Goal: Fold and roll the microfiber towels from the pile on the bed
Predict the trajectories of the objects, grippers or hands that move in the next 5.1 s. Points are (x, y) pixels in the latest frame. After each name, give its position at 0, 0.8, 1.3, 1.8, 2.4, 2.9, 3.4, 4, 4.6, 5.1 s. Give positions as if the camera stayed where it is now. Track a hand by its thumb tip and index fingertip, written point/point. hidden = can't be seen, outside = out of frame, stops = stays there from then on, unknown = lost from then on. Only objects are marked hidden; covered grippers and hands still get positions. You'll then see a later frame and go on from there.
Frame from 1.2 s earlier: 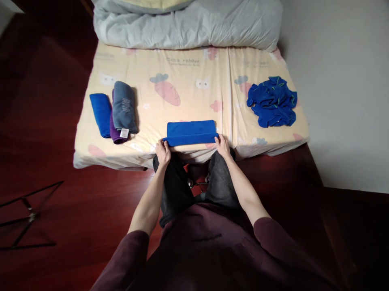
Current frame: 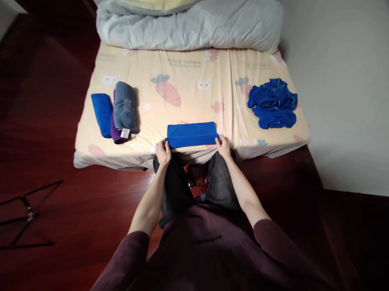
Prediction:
left hand: (167, 142)/(167, 141) (164, 141)/(165, 141) (166, 142)/(166, 142) (166, 143)/(167, 143) (169, 144)/(171, 141) (172, 150)/(171, 140) (168, 147)/(170, 140) (166, 142)/(165, 141) stops
right hand: (216, 138)/(215, 139) (217, 138)/(219, 137) (216, 138)/(217, 138) (216, 139)/(216, 139) (216, 139)/(214, 138) (213, 145)/(214, 137) (218, 144)/(213, 137) (217, 140)/(214, 136) stops

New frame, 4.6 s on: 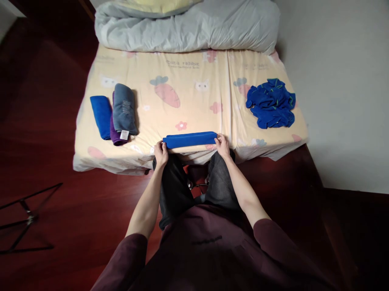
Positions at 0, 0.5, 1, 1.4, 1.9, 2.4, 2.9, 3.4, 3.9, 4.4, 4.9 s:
blue microfiber towel: (191, 140) (191, 142) (191, 143) (191, 143) (191, 143) (191, 143) (191, 142) (191, 141) (189, 138) (161, 128) (122, 115)
left hand: (164, 143)/(164, 141) (164, 142)/(164, 143) (165, 143)/(165, 144) (164, 144)/(165, 146) (166, 146)/(165, 146) (168, 154)/(165, 152) (187, 147)/(186, 148) (179, 136)/(182, 136) (186, 131)/(184, 127) (163, 128)/(159, 123) (124, 113)/(120, 107)
right hand: (216, 139)/(216, 135) (216, 140)/(217, 139) (216, 140)/(215, 140) (216, 140)/(214, 140) (216, 140)/(214, 140) (215, 141)/(213, 141) (215, 141)/(214, 140) (215, 142)/(214, 140) (204, 150)/(212, 132) (163, 142)/(167, 129) (133, 133)/(133, 120)

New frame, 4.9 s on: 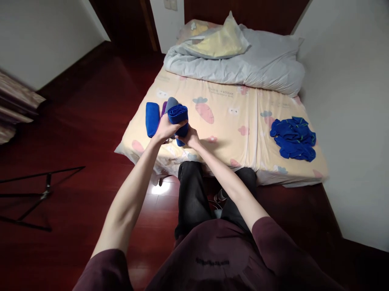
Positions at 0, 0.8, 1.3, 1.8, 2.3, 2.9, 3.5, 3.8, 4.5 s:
blue microfiber towel with green edging: hidden hidden hidden hidden hidden hidden hidden (292, 136) (286, 141)
left hand: (187, 121)/(183, 117) (188, 129)/(181, 124) (188, 126)/(180, 121) (188, 127)/(180, 121) (188, 133)/(176, 117) (187, 132)/(181, 122) (186, 129)/(182, 123) (185, 128)/(182, 125) (202, 213)/(205, 207)
right hand: (178, 137)/(181, 128) (180, 139)/(183, 130) (181, 136)/(183, 127) (181, 136)/(183, 128) (180, 138)/(189, 122) (180, 148)/(184, 136) (223, 152)/(221, 148) (285, 142)/(289, 138) (270, 157)/(265, 150)

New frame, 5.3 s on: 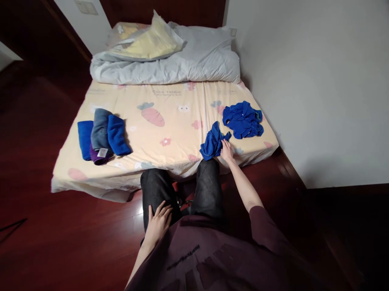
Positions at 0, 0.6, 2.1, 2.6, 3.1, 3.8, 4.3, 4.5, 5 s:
blue microfiber towel with green edging: (213, 142) (213, 153) (159, 192) (145, 193) (153, 166) (162, 144) (180, 144) (176, 122) (173, 120)
left hand: (170, 214)/(174, 210) (177, 204)/(182, 197) (103, 195)/(99, 194) unknown
right hand: (223, 150)/(220, 144) (221, 157)/(219, 158) (211, 184)/(218, 184) (218, 190)/(221, 191) (237, 138)/(236, 137) (258, 119)/(262, 116) (236, 105)/(240, 105) (241, 86)/(241, 87) (235, 123)/(232, 121)

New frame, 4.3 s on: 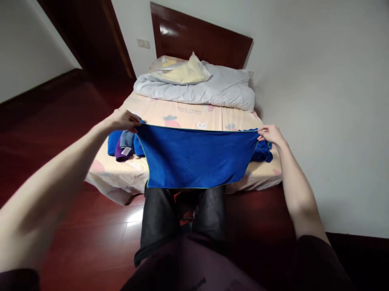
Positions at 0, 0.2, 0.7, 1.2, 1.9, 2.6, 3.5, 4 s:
blue microfiber towel with green edging: (198, 157) (198, 137) (196, 135) (196, 151) stops
left hand: (139, 124)/(136, 124) (140, 102)/(139, 105) (145, 137)/(147, 137) (149, 171)/(152, 170) (182, 157)/(183, 150) (183, 160)/(184, 154) (210, 157)/(211, 152) (191, 152)/(192, 150)
right hand: (253, 132)/(257, 132) (259, 117)/(259, 118) (249, 146)/(247, 145) (237, 173)/(235, 173) (189, 156)/(187, 150) (201, 157)/(198, 153) (229, 159)/(226, 154) (228, 159)/(226, 155)

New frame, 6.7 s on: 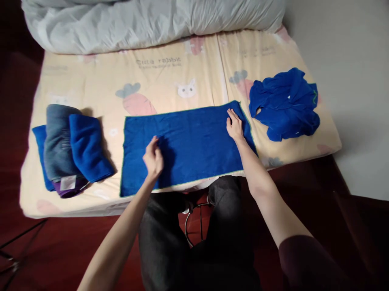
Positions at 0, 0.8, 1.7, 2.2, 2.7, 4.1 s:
left hand: (156, 147)/(157, 138) (136, 123)/(138, 117) (126, 108)/(121, 111) (143, 124)/(135, 115) (141, 176)/(133, 164) (168, 218)/(170, 204)
right hand: (226, 118)/(224, 109) (225, 109)/(226, 103) (240, 94)/(239, 99) (223, 109)/(222, 100) (252, 156)/(247, 145) unknown

